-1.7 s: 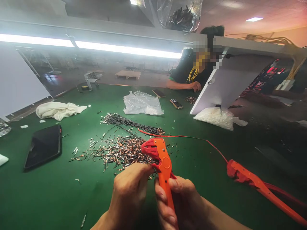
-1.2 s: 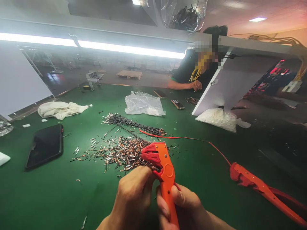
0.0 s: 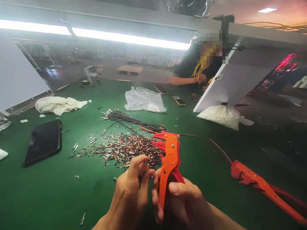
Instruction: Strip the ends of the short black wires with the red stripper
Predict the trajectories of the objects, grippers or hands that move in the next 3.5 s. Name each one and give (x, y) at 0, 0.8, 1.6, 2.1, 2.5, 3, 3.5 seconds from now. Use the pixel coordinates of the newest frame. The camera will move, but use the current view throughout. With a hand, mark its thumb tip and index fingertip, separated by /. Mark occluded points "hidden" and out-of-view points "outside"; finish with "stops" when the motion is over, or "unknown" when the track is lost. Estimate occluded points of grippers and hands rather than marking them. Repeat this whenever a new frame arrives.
red-orange wire stripper: (170, 163) (174, 159) (178, 157) (179, 160) (185, 162) (175, 173) (174, 173)
left hand: (147, 170)/(148, 161) (157, 184)/(171, 173) (159, 183)/(161, 175) (147, 174)/(157, 176) (128, 152)/(134, 151) (132, 157)/(137, 156) (134, 158)/(141, 155)
right hand: (171, 188)/(155, 185) (166, 178)/(162, 182) (179, 198)/(163, 176) (183, 185)/(161, 169) (190, 193)/(170, 178) (182, 209)/(163, 191) (179, 208)/(165, 195)

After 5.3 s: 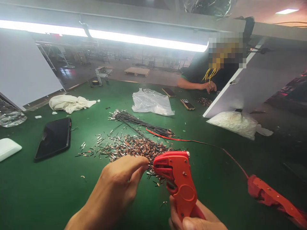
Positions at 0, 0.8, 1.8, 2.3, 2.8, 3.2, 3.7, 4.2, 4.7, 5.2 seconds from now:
red-orange wire stripper: hidden (178, 181) (179, 183) (178, 180) (177, 178) (177, 176) (195, 165) (198, 167) (188, 166) (191, 172)
short black wire: (151, 165) hidden (149, 164) (146, 166) hidden hidden hidden hidden (171, 176) (156, 176)
left hand: (142, 164)/(150, 165) (133, 161)/(143, 158) (133, 164)/(145, 164) (132, 164)/(142, 168) (135, 167)/(137, 173) (133, 162)/(136, 169) (145, 171)/(147, 183) (142, 178)/(157, 178) (157, 183)/(165, 177) (154, 177)/(155, 188)

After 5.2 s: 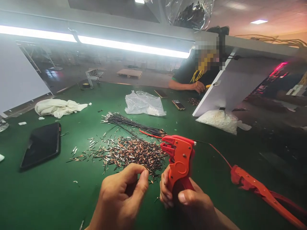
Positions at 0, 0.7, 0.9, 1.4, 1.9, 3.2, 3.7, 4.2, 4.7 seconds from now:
red-orange wire stripper: (180, 166) (176, 171) (173, 170) (170, 171) (174, 165) (173, 166) (168, 174) (169, 174) (171, 173)
short black wire: (148, 172) (158, 177) (158, 176) (153, 176) hidden (140, 165) (152, 171) (156, 173) hidden
left hand: (146, 174)/(148, 184) (163, 174)/(157, 192) (164, 175)/(157, 192) (154, 173)/(142, 188) (162, 202)/(156, 177) (130, 169)/(139, 164) (141, 175)/(145, 174) (145, 181)/(149, 178) (147, 184)/(153, 181)
right hand: (182, 202)/(167, 186) (172, 204)/(159, 190) (170, 198)/(158, 193) (170, 196)/(156, 196) (171, 205)/(159, 182) (181, 198)/(156, 178) (180, 193)/(161, 209) (175, 187)/(172, 216) (174, 171)/(175, 208)

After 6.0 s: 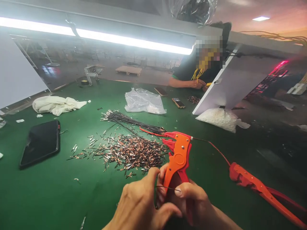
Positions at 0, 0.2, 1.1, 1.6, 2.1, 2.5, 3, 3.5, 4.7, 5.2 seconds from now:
red-orange wire stripper: (178, 162) (178, 164) (175, 171) (173, 177) (174, 175) (173, 177) (172, 176) (171, 175) (187, 154) (173, 163)
short black wire: (166, 187) (167, 199) (142, 155) (144, 159) (139, 160) (140, 159) (141, 160) (145, 159) (164, 173) (163, 183)
left hand: (168, 199)/(160, 175) (154, 199)/(157, 181) (131, 159)/(139, 158) (128, 161)/(138, 162) (131, 157)/(135, 168) (131, 156)/(134, 167) (134, 159)/(137, 168) (139, 161)/(145, 164) (149, 178)/(156, 184) (154, 186)/(156, 199)
right hand: (179, 196)/(165, 180) (177, 208)/(162, 183) (181, 202)/(159, 193) (180, 211)/(166, 203) (179, 201)/(168, 200) (181, 204)/(169, 207) (177, 197)/(170, 206) (176, 200)/(171, 212) (173, 172)/(173, 169) (167, 181)/(166, 177)

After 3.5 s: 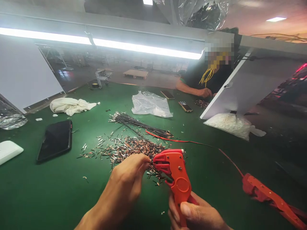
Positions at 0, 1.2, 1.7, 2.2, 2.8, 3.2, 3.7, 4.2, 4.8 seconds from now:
red-orange wire stripper: (178, 180) (196, 160) (180, 168) (168, 174) (178, 170) (176, 173) (174, 176) (168, 175) (176, 154)
short black wire: (152, 162) (171, 178) (170, 188) hidden hidden hidden hidden hidden (152, 164)
left hand: (146, 163)/(152, 167) (155, 182)/(162, 188) (160, 190)/(162, 205) (162, 197)/(170, 200) (165, 193)/(171, 202) (165, 194)/(171, 200) (164, 198)/(170, 191) (159, 212)/(165, 192) (144, 166)/(151, 169)
right hand: (183, 208)/(178, 220) (180, 178)/(180, 174) (174, 187)/(173, 182) (171, 193)/(168, 181) (171, 193)/(169, 189) (166, 193)/(168, 193) (165, 190)/(167, 189) (166, 188)/(167, 179) (168, 172)/(166, 167)

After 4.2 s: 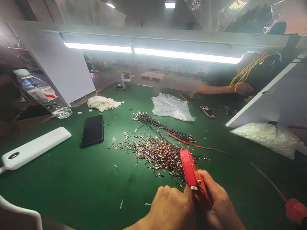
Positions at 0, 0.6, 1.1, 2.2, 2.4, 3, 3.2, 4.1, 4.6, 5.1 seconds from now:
red-orange wire stripper: (194, 178) (205, 158) (208, 161) (210, 165) (205, 169) (207, 172) (207, 173) (206, 176) (204, 181) (201, 182)
short black wire: hidden (179, 163) (166, 150) (181, 164) (182, 164) (185, 166) (184, 165) (191, 173) (188, 174) (185, 171)
left hand: (184, 211)/(190, 194) (171, 164)/(178, 168) (164, 151)/(166, 151) (174, 163)/(177, 165) (175, 163)/(177, 161) (179, 167)/(181, 166) (178, 166)/(182, 165) (189, 173)/(191, 182) (186, 173)/(187, 181) (191, 175)/(194, 172)
right hand: (192, 189)/(193, 182) (196, 174)/(192, 169) (207, 164)/(190, 160) (213, 188)/(192, 160) (211, 189)/(191, 175) (214, 193)/(196, 184) (215, 196)/(196, 190) (214, 194)/(207, 208) (212, 194)/(200, 215) (205, 193)/(198, 218)

